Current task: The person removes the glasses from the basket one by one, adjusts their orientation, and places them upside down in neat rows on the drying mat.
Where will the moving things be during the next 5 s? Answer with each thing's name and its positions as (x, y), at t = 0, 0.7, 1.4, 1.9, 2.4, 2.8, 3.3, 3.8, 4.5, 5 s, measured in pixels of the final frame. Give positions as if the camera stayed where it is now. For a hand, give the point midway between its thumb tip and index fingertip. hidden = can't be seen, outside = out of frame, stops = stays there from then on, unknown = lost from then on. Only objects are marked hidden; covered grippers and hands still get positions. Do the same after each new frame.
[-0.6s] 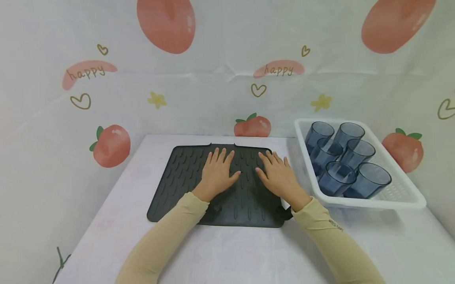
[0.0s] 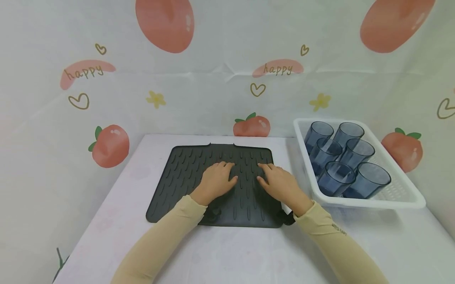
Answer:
left hand: (233, 171) (233, 178) (234, 183) (234, 184) stops
right hand: (256, 173) (257, 178) (258, 176) (274, 166) (297, 155) (316, 147) (340, 144) (356, 144) (375, 149) (379, 152)

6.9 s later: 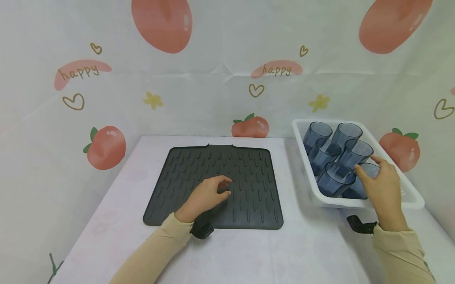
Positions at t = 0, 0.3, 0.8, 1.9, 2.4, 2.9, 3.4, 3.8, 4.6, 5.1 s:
translucent blue drinking glass: (365, 181) (365, 181) (365, 180) (365, 180) (366, 180) (372, 178) (380, 175) (387, 167) (394, 157) (385, 153)
right hand: (368, 161) (368, 163) (367, 164) (366, 170) (367, 171) (374, 167) (382, 163) (392, 157) (403, 150) (393, 147)

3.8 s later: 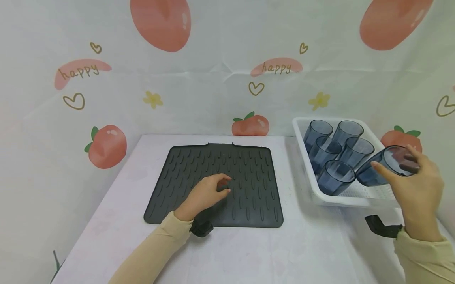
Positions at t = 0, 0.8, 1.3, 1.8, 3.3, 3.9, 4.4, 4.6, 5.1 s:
translucent blue drinking glass: (387, 166) (394, 155) (384, 151) (364, 152) (307, 170) (288, 176) (277, 180) (274, 180) (268, 181)
left hand: (229, 187) (228, 188) (229, 188) (229, 188) (241, 180) (248, 181) (250, 185) stops
right hand: (393, 155) (403, 148) (393, 145) (376, 149) (318, 166) (298, 173) (288, 175) (286, 175) (281, 175)

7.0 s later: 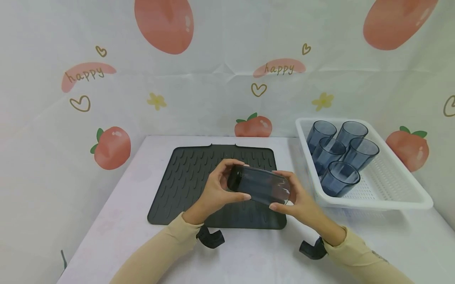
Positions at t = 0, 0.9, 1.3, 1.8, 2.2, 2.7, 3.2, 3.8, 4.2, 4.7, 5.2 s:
translucent blue drinking glass: (259, 185) (244, 181) (242, 182) (236, 178) (225, 172) (208, 157) (188, 145) (184, 148) (187, 151) stops
left hand: (245, 181) (237, 173) (237, 172) (232, 168) (221, 162) (205, 146) (183, 132) (179, 136) (183, 140) stops
right hand: (270, 189) (268, 207) (269, 213) (269, 215) stops

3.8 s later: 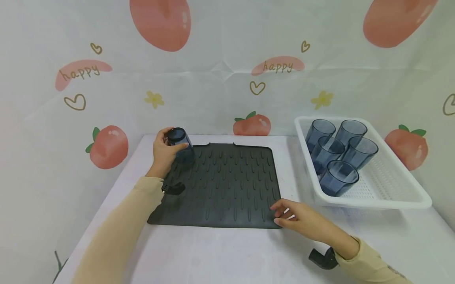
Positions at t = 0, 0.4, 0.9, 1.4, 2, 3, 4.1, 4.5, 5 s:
right hand: (271, 217) (271, 217) (270, 217) (269, 217) (274, 206) (299, 181) (347, 158) (350, 155) (345, 157)

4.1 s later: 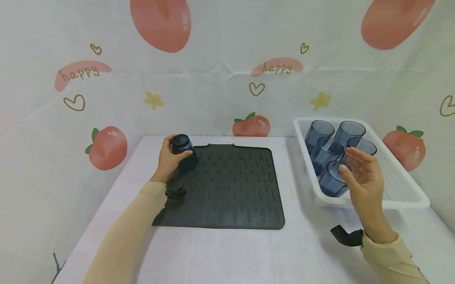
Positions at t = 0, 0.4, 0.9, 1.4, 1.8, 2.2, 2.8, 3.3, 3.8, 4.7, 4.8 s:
right hand: (346, 159) (349, 156) (344, 157) (338, 160) (333, 163) (331, 164) (329, 167) (329, 171) stops

